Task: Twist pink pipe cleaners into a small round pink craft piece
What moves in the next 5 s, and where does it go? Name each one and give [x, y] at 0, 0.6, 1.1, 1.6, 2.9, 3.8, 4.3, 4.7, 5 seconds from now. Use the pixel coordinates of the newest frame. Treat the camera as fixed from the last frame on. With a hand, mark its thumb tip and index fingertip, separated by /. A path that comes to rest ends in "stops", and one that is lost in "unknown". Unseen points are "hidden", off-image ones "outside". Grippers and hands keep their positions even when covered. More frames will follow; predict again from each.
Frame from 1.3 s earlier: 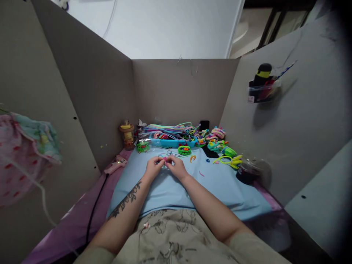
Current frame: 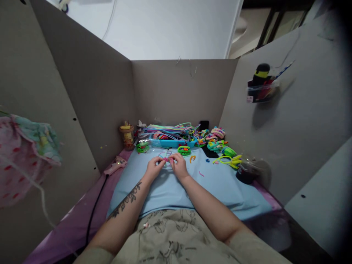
left hand: [165, 161]/[165, 163] [166, 162]/[165, 164] [166, 162]/[165, 161] [166, 161]/[164, 165] [164, 159]/[163, 164] [164, 163]/[164, 156] [163, 163]/[165, 156] [164, 163]/[166, 157] [164, 161]/[162, 158]
right hand: [171, 159]/[168, 160] [170, 158]/[169, 160] [172, 156]/[171, 157] [169, 157]/[170, 160] [168, 160]/[165, 159] [167, 164]/[165, 164] [165, 165]/[165, 163] [166, 162]/[167, 165] [167, 158]/[168, 161]

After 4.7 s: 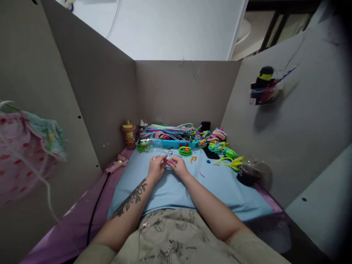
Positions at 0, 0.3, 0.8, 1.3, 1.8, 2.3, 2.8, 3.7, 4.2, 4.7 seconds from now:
left hand: [165, 163]/[168, 156] [166, 161]/[163, 157] [165, 159]/[165, 162] [166, 160]/[166, 162] [168, 162]/[167, 165] [167, 161]/[167, 161] [164, 158]/[164, 161] [166, 161]/[165, 164] stops

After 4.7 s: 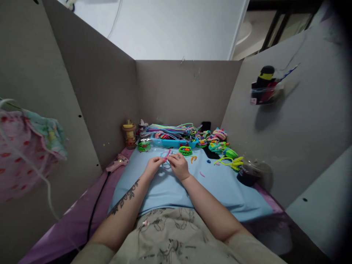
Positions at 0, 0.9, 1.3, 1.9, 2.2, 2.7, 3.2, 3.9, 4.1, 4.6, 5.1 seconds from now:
left hand: [166, 159]/[165, 163] [166, 161]/[165, 163] [164, 160]/[165, 163] [167, 160]/[162, 154] [168, 161]/[166, 159] [167, 161]/[167, 159] [167, 161]/[165, 159] [163, 157]/[161, 155] [164, 160]/[164, 158] [163, 158]/[162, 155] [166, 160]/[165, 157]

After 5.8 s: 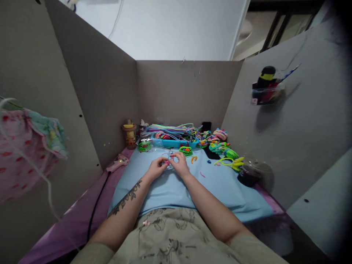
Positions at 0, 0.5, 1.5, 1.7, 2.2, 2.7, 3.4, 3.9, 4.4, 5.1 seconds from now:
left hand: [169, 164]/[169, 161] [164, 158]/[159, 156] [167, 163]/[165, 159] [166, 163]/[165, 160] [164, 160]/[161, 155] [163, 157]/[159, 154] [163, 159]/[159, 155] [167, 162]/[164, 157] [166, 163]/[166, 156] [165, 160]/[165, 161]
right hand: [170, 159]/[171, 157] [167, 161]/[164, 159] [168, 161]/[166, 161] [169, 161]/[167, 163] [170, 159]/[169, 158] stops

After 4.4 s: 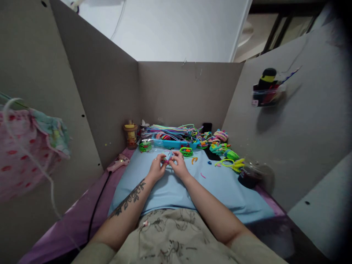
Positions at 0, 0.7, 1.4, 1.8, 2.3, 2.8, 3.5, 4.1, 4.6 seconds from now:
left hand: [167, 163]/[166, 157] [166, 160]/[165, 161] [166, 160]/[165, 163] [165, 160]/[165, 163] [167, 162]/[166, 165] [166, 161]/[165, 165] [167, 161]/[166, 163] stops

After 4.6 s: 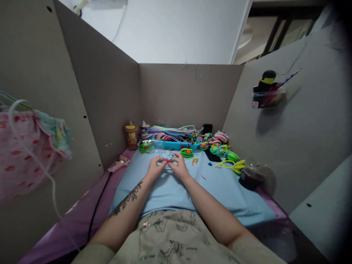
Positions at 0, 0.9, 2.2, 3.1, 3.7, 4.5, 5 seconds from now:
left hand: [166, 161]/[164, 163] [167, 161]/[166, 163] [169, 164]/[169, 165] [161, 159]/[161, 157] [166, 162]/[162, 157] [167, 161]/[162, 156] [163, 159]/[158, 156]
right hand: [169, 163]/[169, 164] [169, 162]/[169, 163] [170, 162]/[170, 164] [170, 160]/[171, 161] [168, 162]/[168, 163] [171, 159]/[171, 162] [173, 147]/[172, 147]

